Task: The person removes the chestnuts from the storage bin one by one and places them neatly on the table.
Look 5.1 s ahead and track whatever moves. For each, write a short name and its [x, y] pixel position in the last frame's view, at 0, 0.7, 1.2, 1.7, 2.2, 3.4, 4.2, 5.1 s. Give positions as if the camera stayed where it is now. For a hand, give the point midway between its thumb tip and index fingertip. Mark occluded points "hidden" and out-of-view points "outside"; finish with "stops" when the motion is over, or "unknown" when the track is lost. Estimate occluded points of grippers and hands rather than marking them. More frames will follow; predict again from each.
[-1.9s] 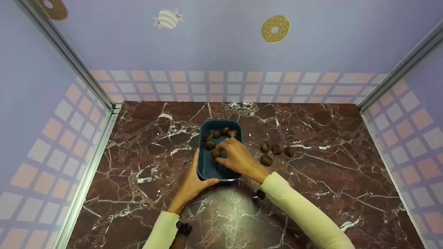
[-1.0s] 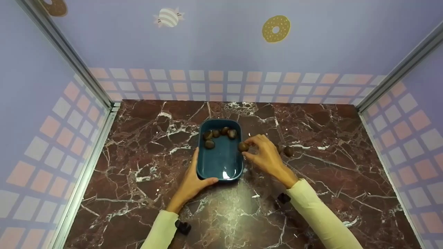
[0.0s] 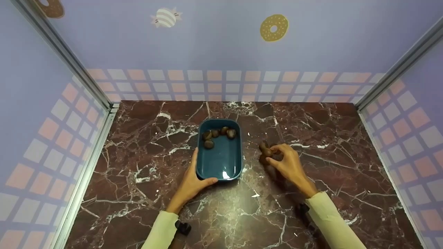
brown chestnut: [267, 152] [278, 157] stops
right hand: [266, 152] [276, 156] [277, 157] [277, 158] [276, 154] [239, 141] [221, 141] [207, 143]

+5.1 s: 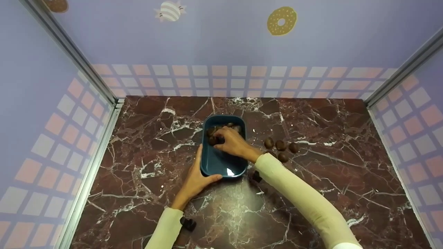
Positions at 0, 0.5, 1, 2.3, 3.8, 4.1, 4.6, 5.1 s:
brown chestnut: [213, 140] [211, 145] [213, 148] [240, 144] [277, 148] [285, 152] [294, 157] [295, 158]
right hand: [212, 139] [209, 143] [211, 146] [238, 143] [275, 147] [284, 150] [294, 154] [293, 156]

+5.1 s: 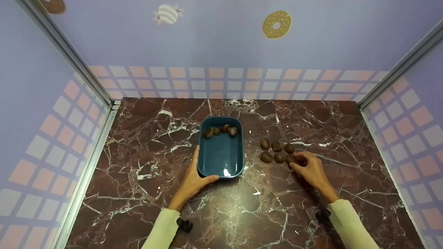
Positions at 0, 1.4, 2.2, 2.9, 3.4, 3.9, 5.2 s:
brown chestnut: [233, 131] [233, 131] [233, 131] [233, 131] [233, 132] [233, 137] [232, 140]
right hand: [289, 157] [263, 141] [238, 134] [229, 132] [229, 132] [229, 135] [230, 138]

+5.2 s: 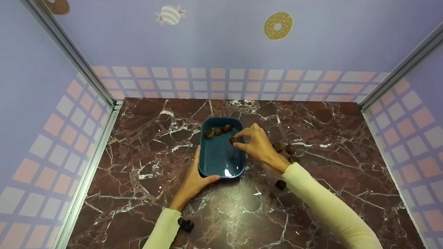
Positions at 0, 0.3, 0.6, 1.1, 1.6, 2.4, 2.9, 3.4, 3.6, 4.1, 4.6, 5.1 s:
brown chestnut: [233, 140] [241, 140] [253, 139] [272, 141] [291, 143] [302, 150] stops
right hand: [231, 138] [239, 138] [252, 137] [271, 138] [291, 140] [302, 145] [305, 144] [306, 145] [306, 145] [305, 140] [292, 135] [275, 133]

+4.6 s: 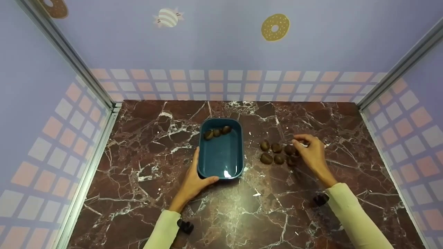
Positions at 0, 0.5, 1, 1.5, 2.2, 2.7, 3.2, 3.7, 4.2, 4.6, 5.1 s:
brown chestnut: [208, 135] [208, 135] [208, 135] [208, 135] [208, 135] [208, 135] [208, 135] [208, 137] [208, 142] [208, 148] [214, 150]
right hand: [291, 136] [273, 133] [257, 133] [241, 133] [219, 136] [213, 135] [208, 132] [207, 135] [207, 141] [205, 148] [210, 149]

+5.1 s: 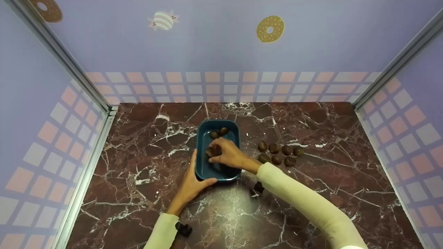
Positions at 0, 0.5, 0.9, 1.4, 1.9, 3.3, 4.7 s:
brown chestnut: [211, 151] [224, 149] [235, 148] [248, 147] [258, 148] [292, 150] [307, 161]
right hand: [207, 151] [220, 148] [230, 146] [243, 146] [253, 146] [287, 148] [301, 158]

